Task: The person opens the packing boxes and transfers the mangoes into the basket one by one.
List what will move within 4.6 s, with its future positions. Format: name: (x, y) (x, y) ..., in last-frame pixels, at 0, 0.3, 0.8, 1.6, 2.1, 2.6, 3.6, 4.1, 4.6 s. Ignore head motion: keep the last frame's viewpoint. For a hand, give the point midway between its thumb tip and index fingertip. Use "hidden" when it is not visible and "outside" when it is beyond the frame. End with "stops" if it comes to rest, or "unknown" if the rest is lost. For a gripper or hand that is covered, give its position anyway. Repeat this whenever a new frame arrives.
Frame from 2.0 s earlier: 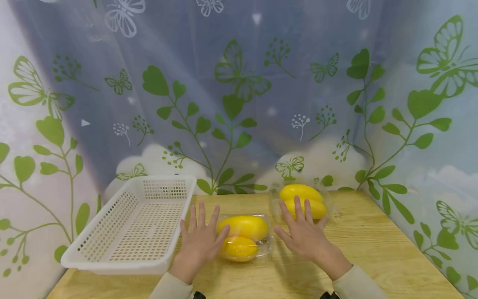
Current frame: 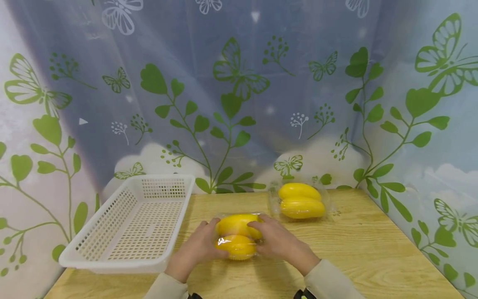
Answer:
right hand: (252, 233) (251, 233) (248, 232) (246, 233) (247, 233) (247, 230) (246, 234) (251, 227) (267, 216)

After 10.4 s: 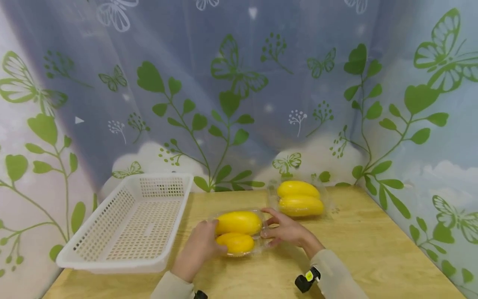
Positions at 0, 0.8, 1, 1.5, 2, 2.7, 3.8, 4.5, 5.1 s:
left hand: (225, 233) (224, 233) (223, 233) (222, 233) (223, 234) (223, 235) (222, 235) (217, 229) (213, 214)

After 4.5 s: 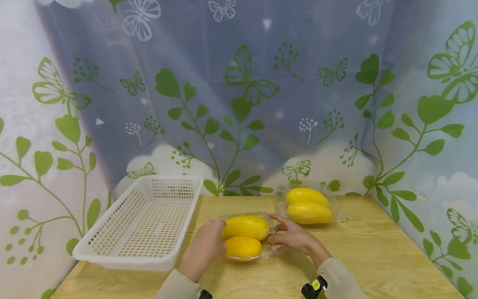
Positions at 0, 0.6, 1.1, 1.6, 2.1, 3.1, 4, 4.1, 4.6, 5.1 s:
left hand: (225, 231) (221, 216) (220, 209) (222, 213) (223, 213) (237, 221) stops

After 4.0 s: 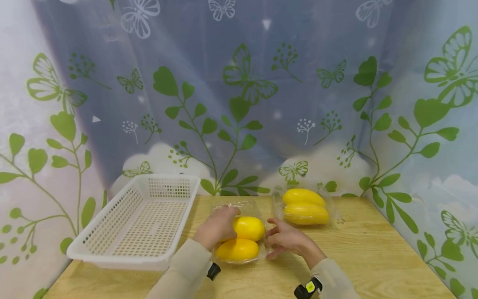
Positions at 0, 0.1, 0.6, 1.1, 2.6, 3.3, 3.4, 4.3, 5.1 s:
left hand: (237, 221) (237, 222) (237, 222) (237, 222) (245, 223) (248, 226) (248, 226) (248, 220) (248, 215)

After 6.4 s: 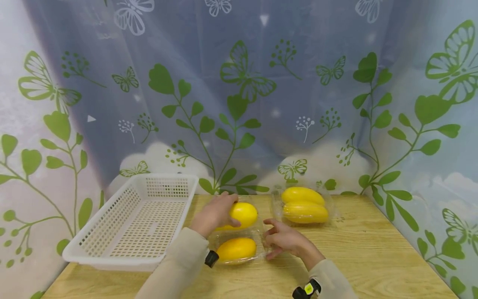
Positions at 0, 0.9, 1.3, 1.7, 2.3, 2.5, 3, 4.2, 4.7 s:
large yellow mango: (233, 216) (223, 213) (218, 213) (216, 214) (209, 211) (206, 208) (200, 203) (184, 188) (174, 186)
left hand: (240, 211) (230, 209) (226, 205) (222, 205) (213, 201) (209, 199) (203, 193) (187, 179) (176, 177)

